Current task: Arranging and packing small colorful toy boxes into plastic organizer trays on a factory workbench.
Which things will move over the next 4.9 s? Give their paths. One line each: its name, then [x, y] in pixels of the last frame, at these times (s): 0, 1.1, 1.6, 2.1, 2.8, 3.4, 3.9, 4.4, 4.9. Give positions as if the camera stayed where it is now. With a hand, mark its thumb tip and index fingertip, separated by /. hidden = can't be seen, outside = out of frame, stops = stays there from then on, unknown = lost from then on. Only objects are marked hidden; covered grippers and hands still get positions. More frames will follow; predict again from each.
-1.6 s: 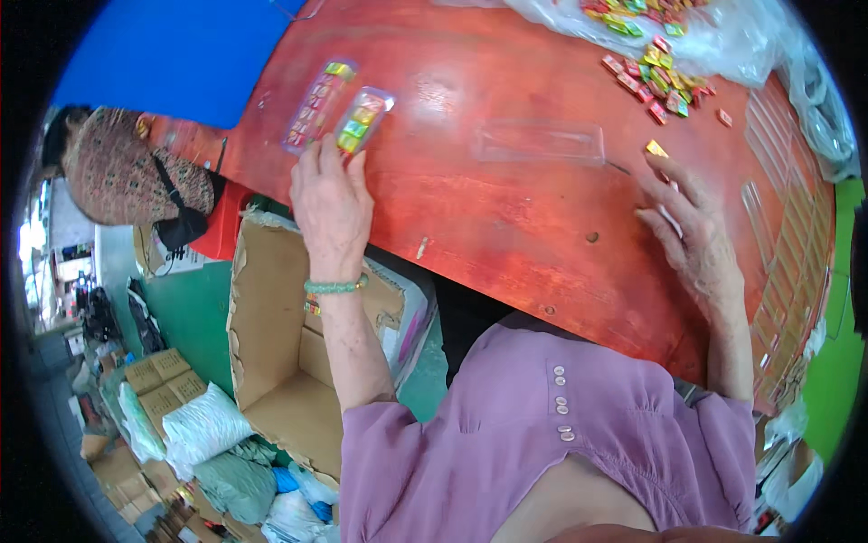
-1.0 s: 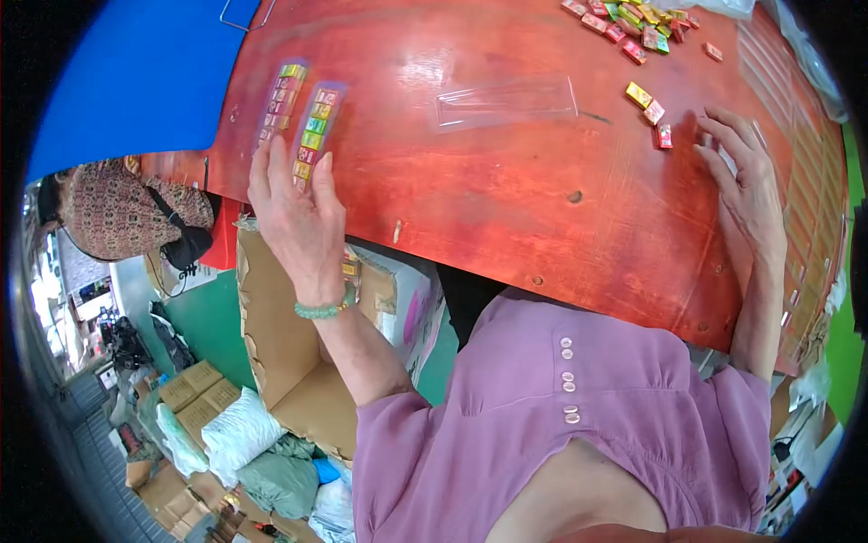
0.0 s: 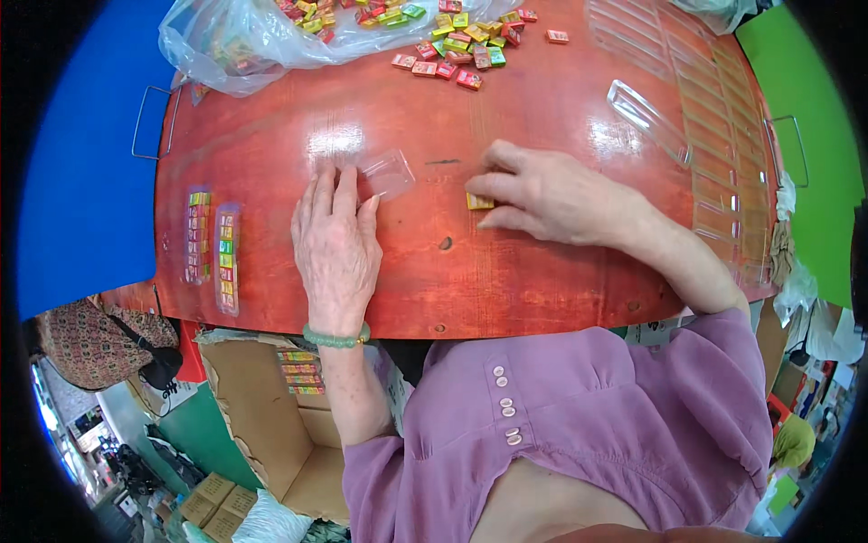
clear plastic organizer tray: [355, 185] [347, 225] stops
small green toy box: hidden [519, 144] [532, 149] [532, 153] hidden hidden hidden [530, 252] [528, 246]
small pink toy box: hidden [509, 159] [509, 159] [516, 157] [508, 155] hidden hidden [513, 255] [511, 252]
small red toy box: hidden [491, 157] [491, 157] [491, 157] [491, 158] [491, 159] [535, 237] [496, 257] [495, 254]
small pink toy box: hidden [470, 140] [470, 140] [477, 140] [470, 152] [470, 159] [473, 244] [477, 259] [480, 259]
small red toy box: hidden [444, 146] [454, 157] [455, 159] [456, 163] [458, 165] [461, 252] [464, 272] hidden
left hand: [369, 201]/[346, 168] [445, 160]/[436, 131] [458, 172]/[449, 147] [478, 159]/[482, 127] [467, 171]/[470, 145] [477, 171]/[474, 144] [470, 256]/[465, 230] [480, 280]/[471, 242] [489, 270]/[483, 241]
right hand: [491, 214]/[478, 183] [537, 139]/[521, 120] [532, 160]/[522, 131] [517, 175]/[498, 146] [500, 170]/[483, 141] [498, 166]/[493, 142] [548, 243]/[543, 216] [519, 277]/[508, 230] [516, 262]/[513, 235]

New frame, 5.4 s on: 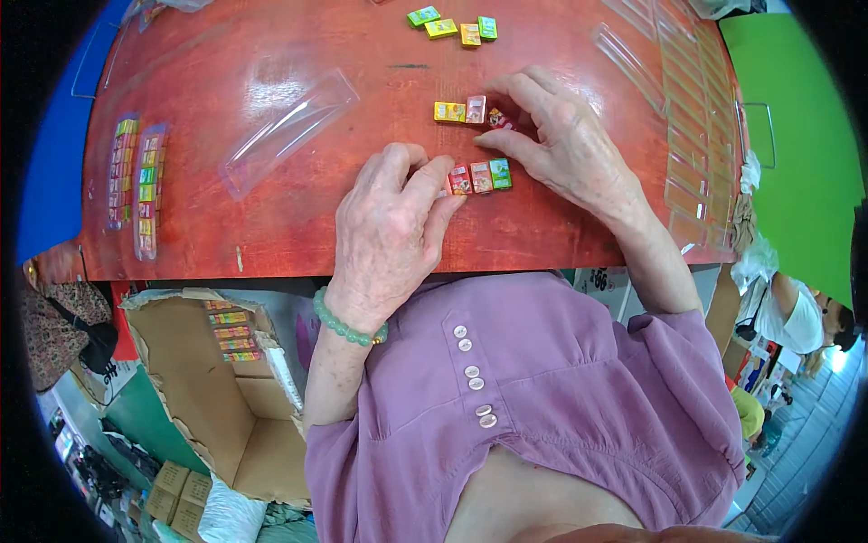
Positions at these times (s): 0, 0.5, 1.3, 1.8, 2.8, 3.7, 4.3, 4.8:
clear plastic organizer tray: [287, 132] [287, 132] [287, 132] [287, 132] [287, 132] [270, 140] [223, 176] [147, 183]
small pink toy box: [476, 109] [476, 109] [523, 157] [461, 133] [326, 99] [323, 105] [260, 133] [211, 141]
small red toy box: [499, 119] [515, 109] [542, 152] [483, 126] [344, 86] [337, 94] [270, 117] hidden
small green toy box: [500, 172] [500, 172] [500, 172] [496, 176] [312, 112] [309, 116] [250, 150] [205, 158]
small pink toy box: [480, 176] [480, 176] [480, 176] [476, 181] [291, 126] [287, 130] [237, 168] [196, 176]
small red toy box: [460, 179] [460, 179] [460, 179] [396, 161] [277, 138] [275, 141] [232, 182] [193, 192]
small pink toy box: hidden hidden [439, 183] [379, 169] [269, 151] hidden hidden hidden
right hand: [491, 130]/[488, 92] [502, 126]/[502, 92] [534, 170]/[523, 133] [512, 191]/[505, 158] [337, 121]/[321, 85] [352, 115]/[338, 90] [272, 113]/[266, 87] [155, 134]/[156, 114]

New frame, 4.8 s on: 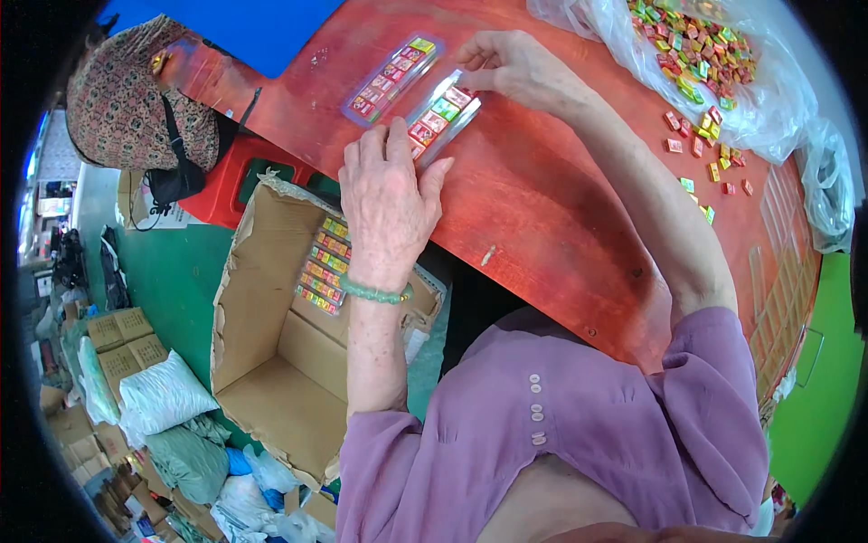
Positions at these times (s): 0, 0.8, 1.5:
small pink toy box: [513, 145] [438, 100] [440, 101]
small green toy box: [495, 150] [422, 110] [426, 111]
small pink toy box: [479, 158] [409, 120] [414, 123]
small red toy box: [463, 165] [394, 131] [400, 135]
left hand: [434, 162]/[395, 120] [407, 153]/[379, 118] [411, 163]/[383, 115]
right hand: [454, 85]/[453, 66] [415, 83]/[429, 107] [436, 87]/[466, 101]

